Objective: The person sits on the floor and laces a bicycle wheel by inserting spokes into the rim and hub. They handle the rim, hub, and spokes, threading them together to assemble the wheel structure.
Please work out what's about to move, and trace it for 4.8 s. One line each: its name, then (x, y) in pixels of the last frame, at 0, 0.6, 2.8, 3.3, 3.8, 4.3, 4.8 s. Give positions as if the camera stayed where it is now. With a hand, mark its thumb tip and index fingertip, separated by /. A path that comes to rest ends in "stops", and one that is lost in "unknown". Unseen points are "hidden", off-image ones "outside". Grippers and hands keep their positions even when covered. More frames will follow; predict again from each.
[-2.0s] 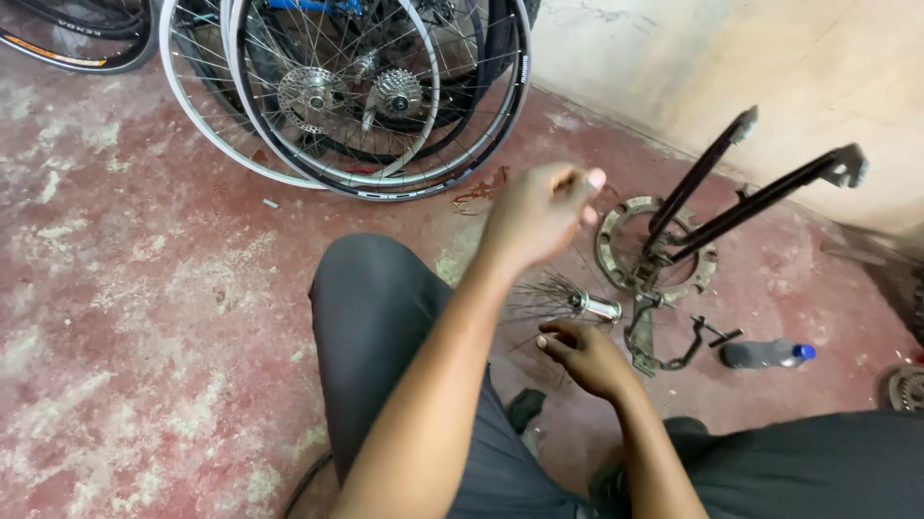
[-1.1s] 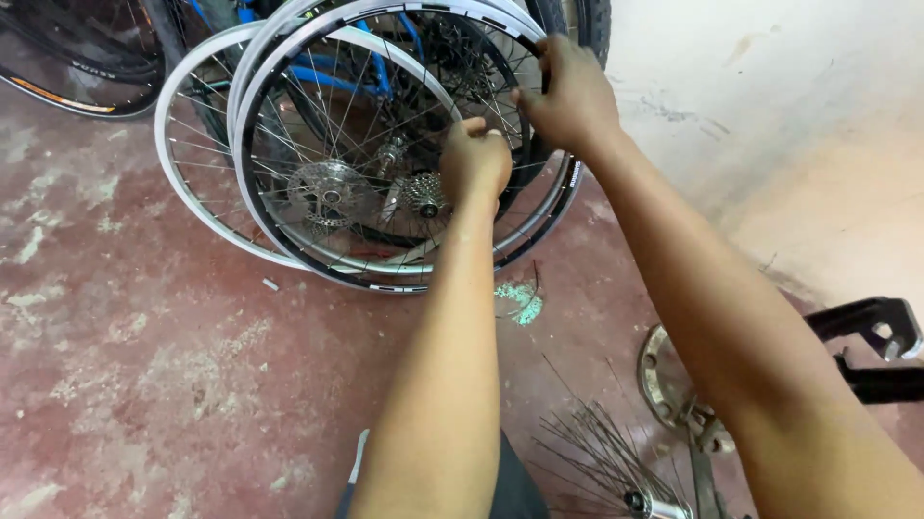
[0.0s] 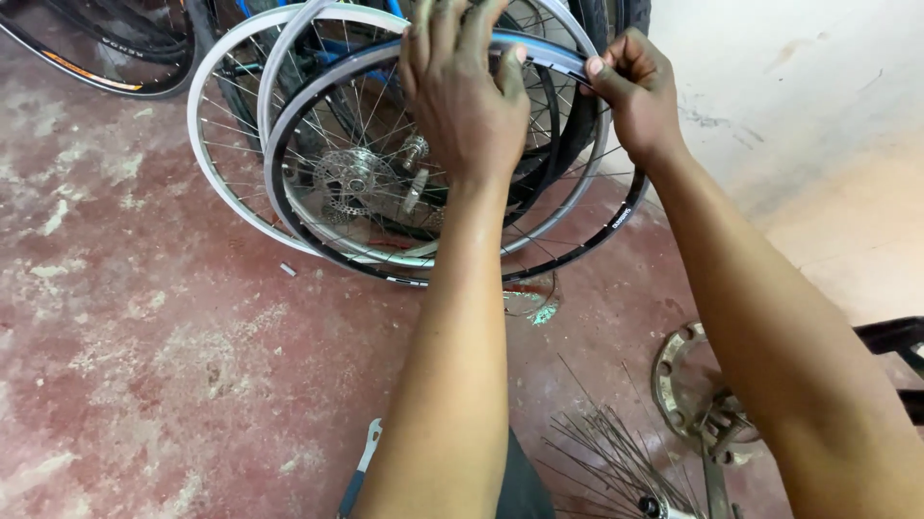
silver bicycle rim: (432, 115) (432, 117) hidden hidden (920, 460) (763, 502) (507, 365)
black bicycle rim: (456, 159) (454, 174) (466, 162) (488, 166) (480, 204) stops
left hand: (509, 48)/(500, 0) (552, 46)/(520, 73) (541, 32)/(489, 0) (638, 80)/(615, 51) (752, 232)/(743, 215) (609, 273)/(569, 190) (151, 386)/(181, 302)
right hand: (592, 63)/(605, 75) (567, 25)/(567, 42) unknown

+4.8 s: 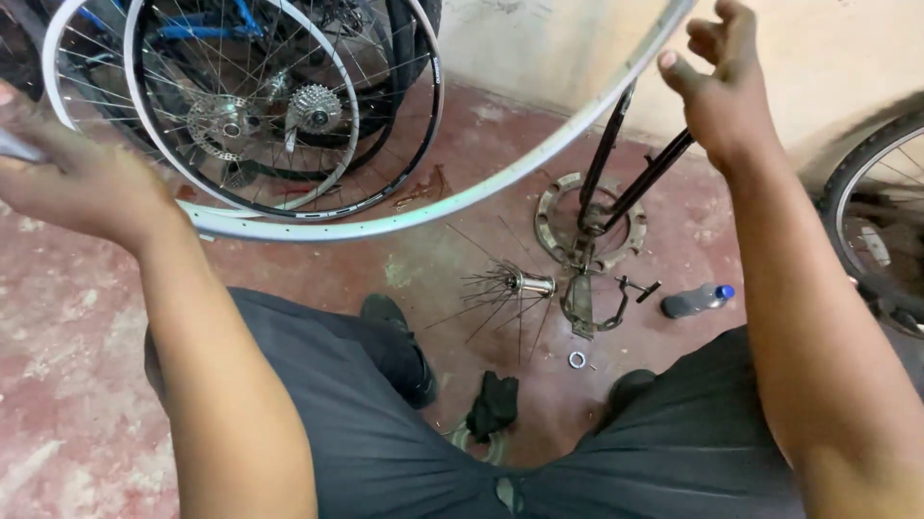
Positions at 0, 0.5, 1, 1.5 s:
silver bicycle rim: (383, 221) (352, 118) (424, 146) (463, 169)
left hand: (12, 109)/(26, 95) (288, 82)/(284, 120) (423, 160)/(404, 159) (482, 191)/(454, 179)
right hand: (672, 60)/(709, 17) (591, 196)/(584, 175) (579, 214)/(574, 206) (572, 193)/(565, 184)

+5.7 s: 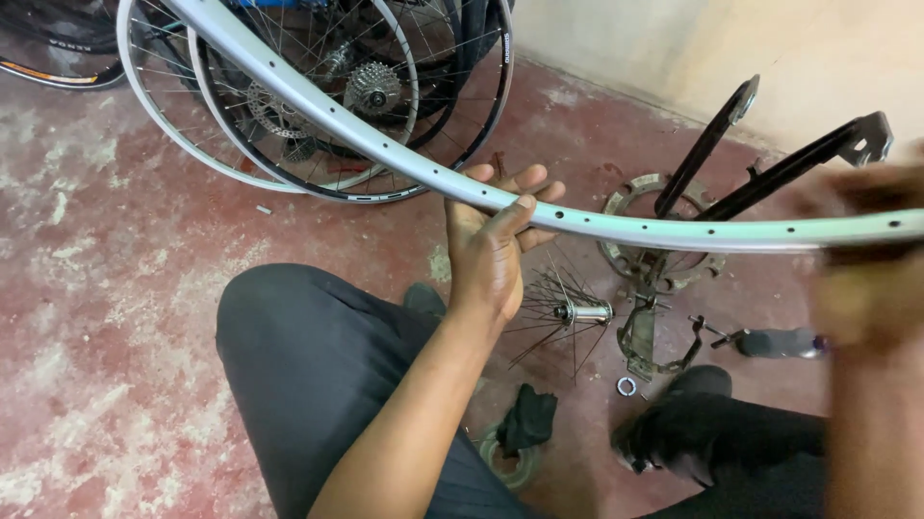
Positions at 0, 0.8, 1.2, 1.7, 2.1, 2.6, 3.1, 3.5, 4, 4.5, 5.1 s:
silver bicycle rim: (541, 213) (547, 217) (551, 212) (552, 214) (553, 217) (557, 218) (568, 229) (568, 230) (565, 238) stops
left hand: (526, 205)/(485, 172) (537, 209)/(499, 169) (536, 226)/(499, 158) (537, 221)/(499, 159) (532, 219)/(499, 159) (528, 216)/(503, 162) (538, 221)/(518, 163) (538, 221)/(517, 160) (537, 229)/(514, 167) (537, 233)/(517, 168) (498, 196)/(515, 173)
right hand: (830, 176)/(834, 176) (643, 229)/(636, 213) (646, 232)/(640, 215) (646, 233)/(640, 219) (647, 235)/(640, 219) (647, 238)/(644, 220) (655, 262)/(654, 244) (659, 269)/(652, 252) (659, 276)/(650, 263) stops

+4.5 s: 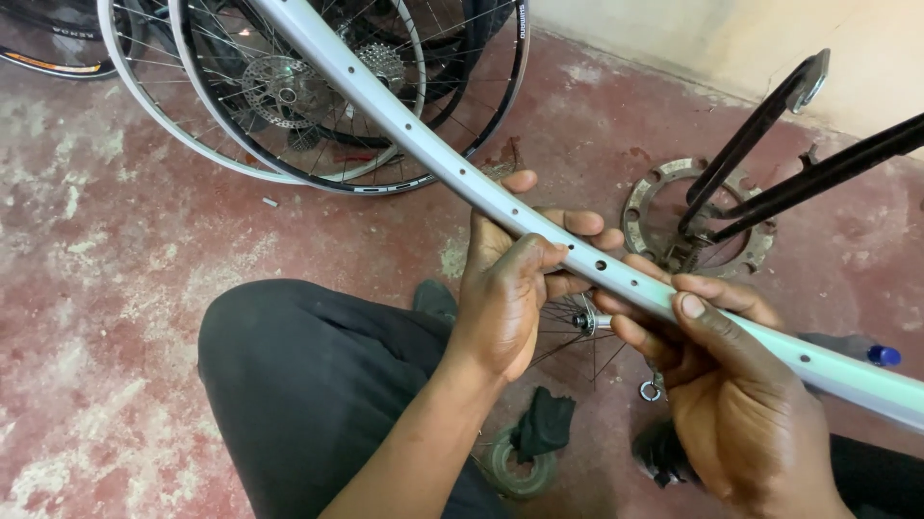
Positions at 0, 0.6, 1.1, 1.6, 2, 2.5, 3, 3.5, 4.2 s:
left hand: (550, 252)/(529, 175) (507, 210)/(527, 181) (514, 213)/(531, 186) (514, 213)/(528, 188) (516, 219)/(529, 182) (510, 214)/(529, 184) (509, 211)/(526, 183) (507, 214)/(528, 182) (524, 235)/(528, 183)
right hand: (695, 305)/(687, 290) (690, 310)/(682, 291) (693, 313)/(682, 295) (687, 318)/(681, 299) (689, 322)/(689, 303) (688, 321)/(678, 307) stops

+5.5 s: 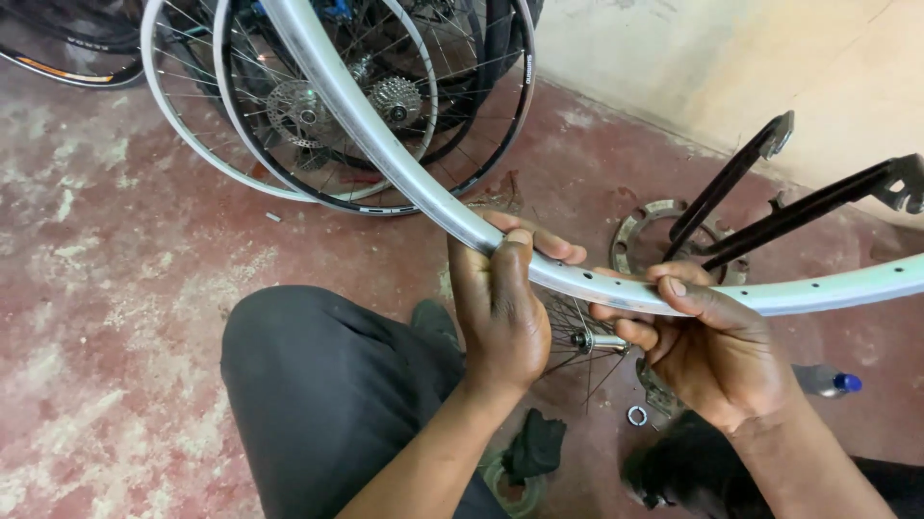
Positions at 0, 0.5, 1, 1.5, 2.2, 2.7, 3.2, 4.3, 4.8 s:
silver bicycle rim: (563, 277) (521, 291) (409, 182) (467, 178) (514, 192) (516, 201) (535, 214) (536, 234) (529, 214)
silver hub with spokes: (599, 340) (599, 340) (599, 340) (599, 340) (599, 340) (599, 340) (599, 340) (599, 340) (574, 333)
left hand: (520, 246)/(517, 226) (441, 288)/(459, 267) (311, 265)/(378, 263) (430, 247)/(463, 278) (457, 239)/(511, 265) (470, 241)/(520, 263) (516, 221)/(542, 252) (526, 204)/(545, 242) (503, 196)/(531, 232)
right hand: (674, 283)/(660, 277) (645, 271)/(640, 268) (503, 303)/(484, 369) (508, 332)/(511, 361) (530, 346)/(525, 368) (529, 362)/(525, 359) (525, 356)/(533, 361) (588, 319)/(599, 320) (579, 324)/(591, 331)

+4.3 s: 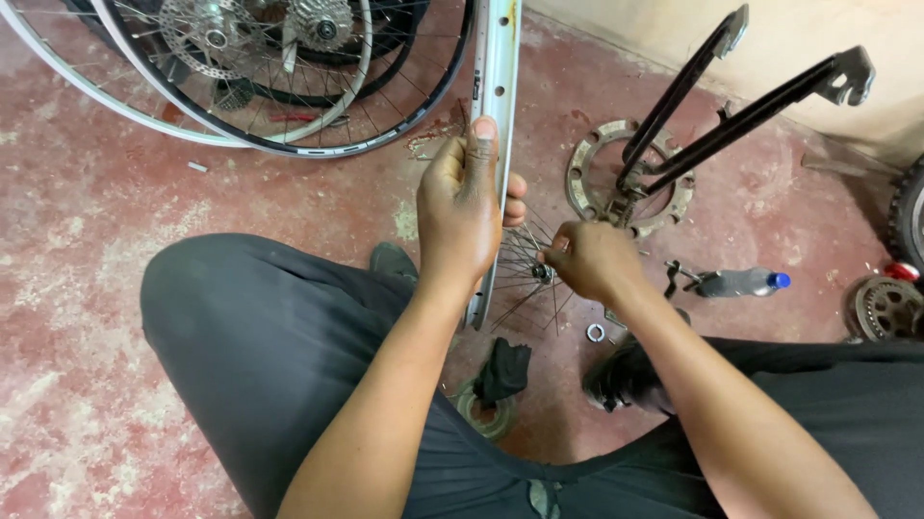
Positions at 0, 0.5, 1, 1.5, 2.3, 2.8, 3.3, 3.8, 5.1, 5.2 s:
silver bicycle rim: (494, 159) (486, 136) (483, 138) (478, 135) (476, 125) (485, 156) (484, 160) (486, 159) (490, 149) (489, 149)
silver hub with spokes: (550, 271) (535, 269) (534, 267) (536, 245) (575, 167) (598, 148) (583, 159) (559, 185) (605, 220) (601, 219)
single metal spoke: hidden hidden hidden hidden (662, 62) outside (733, 11) (638, 62) (483, 87) (484, 89)
left hand: (482, 123)/(505, 168) (455, 115)/(489, 159) (456, 120)/(487, 156) (450, 113)/(483, 157) (444, 115)/(479, 157) (457, 123)/(508, 158) (461, 122)/(505, 145) (511, 138)/(504, 161) (535, 148)/(500, 156) (535, 149)/(501, 156)
right hand: (549, 255)/(560, 255) (539, 261)/(551, 268) (538, 248)/(538, 254) (545, 218)/(529, 216) (612, 139)/(595, 137) (678, 100)/(669, 107) (661, 107)/(652, 114) (608, 147)/(595, 151) (540, 198)/(519, 208) (541, 197)/(520, 202)

